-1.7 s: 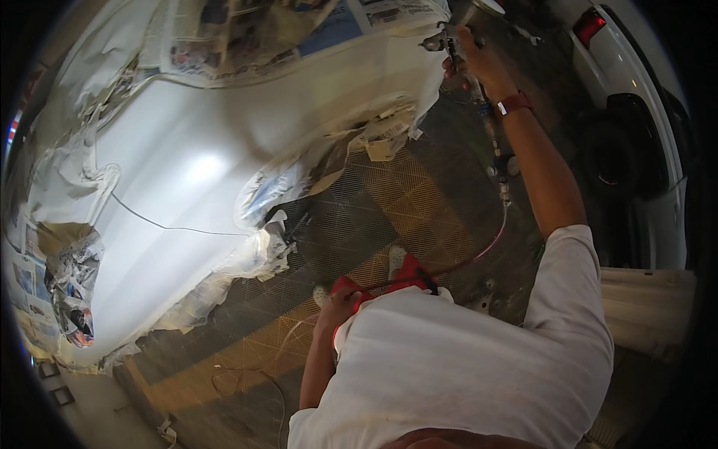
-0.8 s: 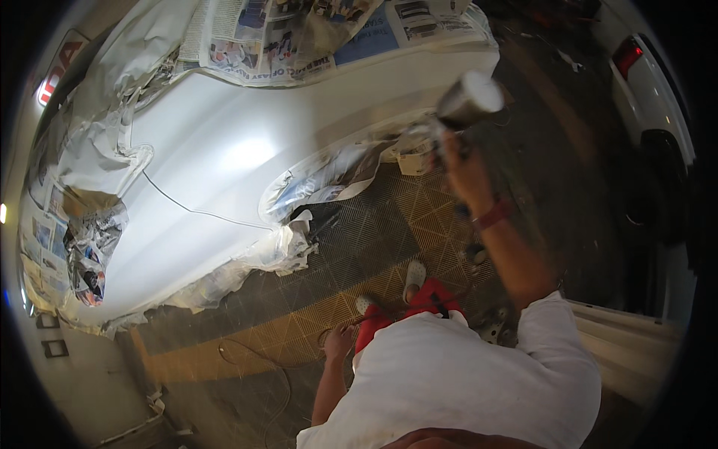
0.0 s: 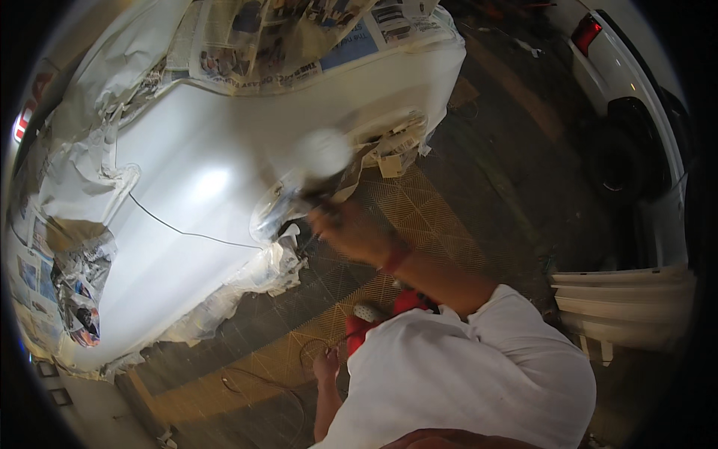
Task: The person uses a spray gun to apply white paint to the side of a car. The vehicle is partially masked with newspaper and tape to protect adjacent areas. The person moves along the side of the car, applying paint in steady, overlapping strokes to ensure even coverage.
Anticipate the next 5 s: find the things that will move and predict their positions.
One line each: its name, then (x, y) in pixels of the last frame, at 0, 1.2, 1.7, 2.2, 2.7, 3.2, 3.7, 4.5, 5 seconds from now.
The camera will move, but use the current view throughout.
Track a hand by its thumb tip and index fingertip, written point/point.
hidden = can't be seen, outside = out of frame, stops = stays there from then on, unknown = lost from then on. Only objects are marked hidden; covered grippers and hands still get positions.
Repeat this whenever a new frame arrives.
metal spray gun with paint cup: (312, 182) (346, 186) (284, 230) (353, 195) (285, 260) (281, 254) (350, 213) (487, 118) (502, 63)
long red air hose: (329, 351) (332, 366) (336, 386) (338, 359) (362, 360) (364, 365) (357, 375) (376, 319) (397, 263)
left hand: (336, 349)/(329, 350) (335, 361)/(331, 366) (339, 381)/(336, 385) (347, 352)/(342, 356) (371, 348)/(367, 354) (372, 355)/(369, 360) (364, 366)/(363, 371) (382, 313)/(374, 318) (408, 258)/(400, 263)
right hand: (312, 219)/(309, 213) (337, 214)/(334, 216) (275, 254)/(275, 247) (346, 218)/(348, 214) (289, 275)/(288, 265) (287, 271)/(282, 259) (340, 235)/(336, 219) (481, 125)/(470, 142) (510, 62)/(495, 77)

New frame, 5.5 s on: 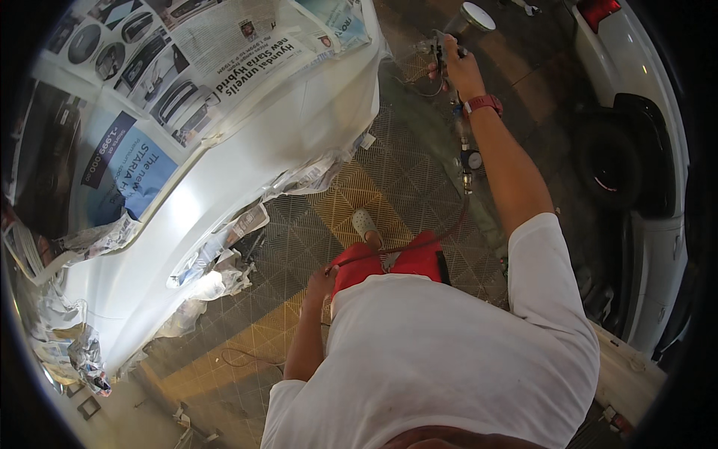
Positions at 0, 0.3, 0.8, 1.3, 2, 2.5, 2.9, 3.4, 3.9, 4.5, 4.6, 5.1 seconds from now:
metal spray gun with paint cup: (451, 39) (429, 65) (398, 110) (439, 86) (418, 107) (399, 136) (410, 120) (398, 139) (422, 109) (395, 141) (403, 135) (419, 138)
long red air hose: (325, 272) (339, 275) (397, 317) (419, 312) (432, 306) (429, 309) (434, 306) (430, 308) (434, 301) (428, 304) (427, 301) (426, 209)
left hand: (338, 267)/(333, 268) (346, 272)/(341, 275) (401, 310)/(397, 314) (425, 306)/(423, 310) (436, 297)/(434, 301) (433, 301)/(432, 306) (438, 295)/(436, 299) (434, 299)/(432, 304) (437, 291)/(435, 295) (433, 293)/(431, 298) (431, 291)/(428, 296) (387, 215)/(377, 213)
right hand: (447, 37)/(436, 54) (427, 77)/(418, 95) (403, 125)/(388, 136) (437, 93)/(427, 103) (422, 117)/(412, 124) (402, 152)/(393, 151) (413, 132)/(406, 137) (399, 155)/(392, 154) (416, 120)/(414, 122) (395, 155)/(390, 149) (404, 146)/(398, 144) (420, 145)/(411, 145)

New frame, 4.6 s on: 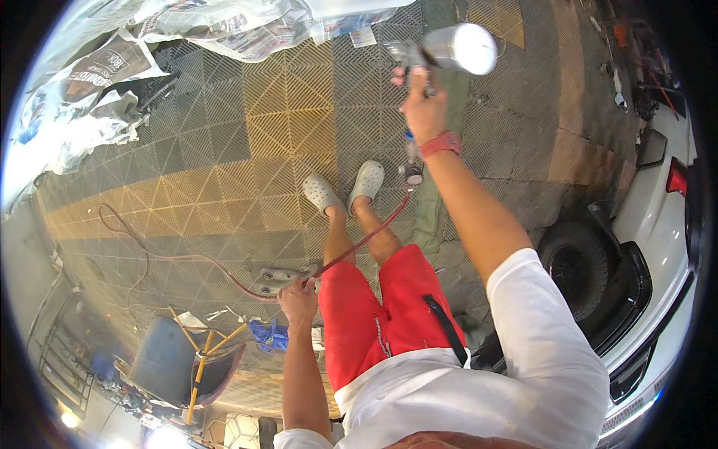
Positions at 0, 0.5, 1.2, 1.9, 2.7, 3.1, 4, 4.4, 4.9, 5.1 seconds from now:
metal spray gun with paint cup: (429, 54) (448, 78) (444, 68) (441, 67) (434, 69) (437, 70) (421, 65) (437, 58) (424, 62) (405, 62)
long red air hose: (302, 284) (373, 174) stops
left hand: (311, 280)/(305, 283) (316, 145)/(306, 133) (397, 25)/outside (408, 20)/(387, 0) (358, 20)/(314, 10) (401, 23)/outside (367, 119)/(361, 99) (365, 128)/(360, 107) (375, 129)/(372, 108) (382, 135)/(377, 119)
right hand: (415, 69)/(409, 60) (443, 89)/(427, 79) (440, 74)/(422, 68) (447, 75)/(424, 66) (434, 73)/(415, 66) (440, 74)/(417, 66) (410, 79)/(406, 61) (430, 70)/(415, 63) (426, 77)/(405, 71) (406, 78)/(389, 68)

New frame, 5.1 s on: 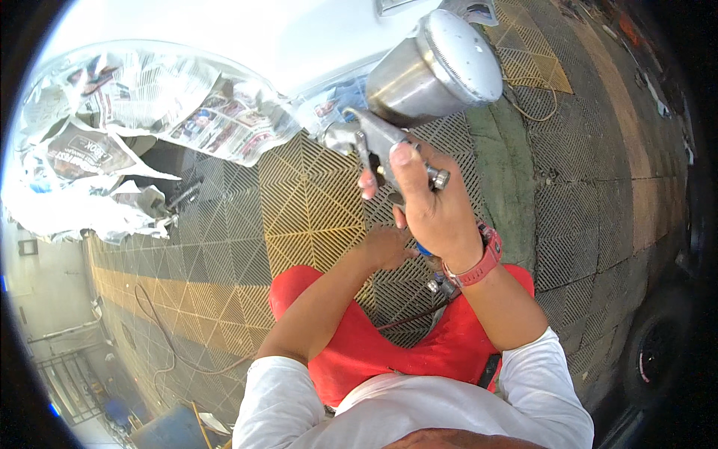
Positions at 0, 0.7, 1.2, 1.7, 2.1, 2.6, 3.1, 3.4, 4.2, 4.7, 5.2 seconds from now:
metal spray gun with paint cup: (390, 114) (513, 40) (536, 29) (536, 16) (520, 19) outside outside hidden hidden hidden hidden
long red air hose: (393, 324) (389, 349) (355, 313) (412, 264) (435, 269) (508, 283) (596, 324) (620, 288) (645, 305) (656, 303) (665, 314)
left hand: (422, 258)/(415, 235) (387, 369)/(377, 354) (357, 322)/(349, 314) (410, 280)/(398, 281) (430, 292)/(420, 287) (493, 313)/(480, 310) (566, 348)/(556, 349) (587, 316)/(576, 318) (604, 329)/(592, 331) (610, 327)/(598, 327) (616, 321)/(605, 321)
right hand: (397, 144)/(370, 137) (528, 41)/(486, 63) (546, 31)/(515, 43) (541, 13)/(522, 16) (542, 28)/(514, 33) outside outside outside unknown

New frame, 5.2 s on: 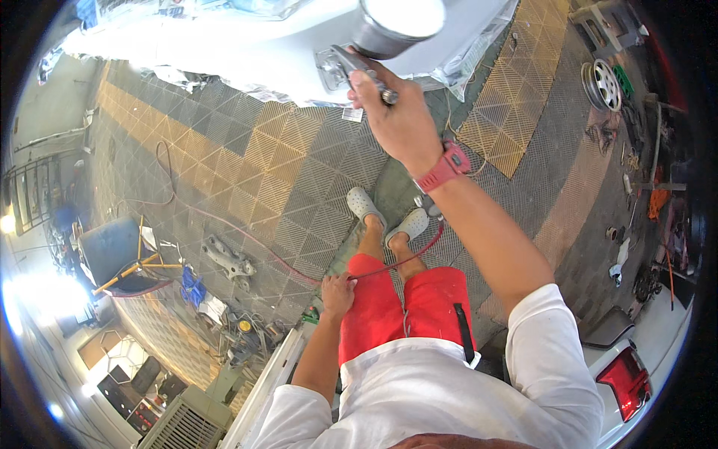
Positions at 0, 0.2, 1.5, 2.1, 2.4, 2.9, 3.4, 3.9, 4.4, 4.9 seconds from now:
metal spray gun with paint cup: (366, 52) (330, 60) (523, 41) (541, 18) outside outside (586, 17) outside outside outside
long red air hose: (340, 278) (336, 277) (385, 283) (395, 284) (387, 294) (402, 273) (381, 288) (384, 281) (407, 265) (418, 262)
left hand: (354, 282)/(349, 276) (350, 282)/(346, 275) (400, 288)/(395, 281) (411, 289)/(407, 281) (403, 295)/(398, 288) (419, 277)/(416, 269) (394, 289)/(390, 282) (400, 283)/(397, 275) (425, 270)/(423, 260) (436, 267)/(435, 257)
right hand: (354, 76)/(354, 65) (323, 88)/(322, 77) (527, 54)/(509, 68) (543, 28)/(519, 49) outside/(432, 42) outside (580, 11)/(558, 20) outside unknown

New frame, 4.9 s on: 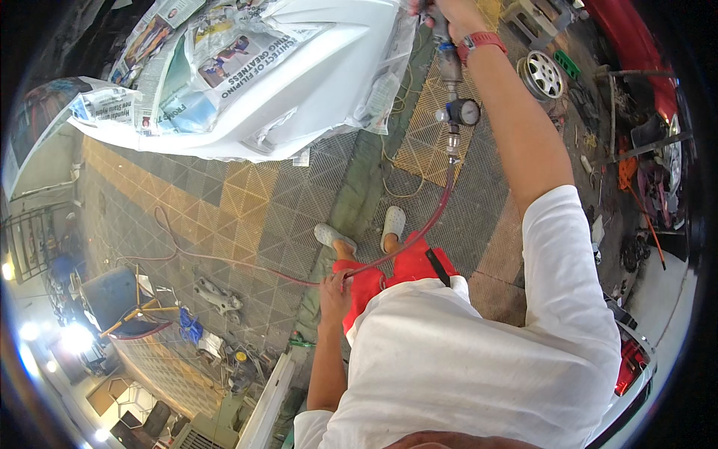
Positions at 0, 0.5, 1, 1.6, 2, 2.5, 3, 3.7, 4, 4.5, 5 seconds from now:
metal spray gun with paint cup: (435, 20) (440, 61) (436, 64) (398, 118) (378, 136) (417, 110) (386, 145) (323, 158) (402, 139) (320, 150) (436, 87)
long red air hose: (337, 277) (363, 275) (373, 234) (375, 220) (381, 226) (364, 229) (366, 256) (309, 329) (323, 318) (316, 331) (334, 303)
left hand: (352, 279)/(350, 272) (379, 275)/(374, 272) (388, 233)/(382, 231) (390, 217)/(384, 219) (394, 225)/(388, 226) (375, 228)/(371, 230) (378, 256)/(374, 256) (318, 327)/(316, 327) (331, 315)/(329, 314) (326, 327)/(324, 326) (344, 302)/(342, 299)
right hand: outside (434, 77)/(428, 85) (432, 78)/(427, 65) (394, 137)/(390, 125) (383, 154)/(380, 146) (397, 132)/(404, 100) (381, 159)/(380, 152) (317, 175)/(315, 170) (389, 146)/(384, 151) (319, 159)/(316, 163) (426, 90)/(415, 100)

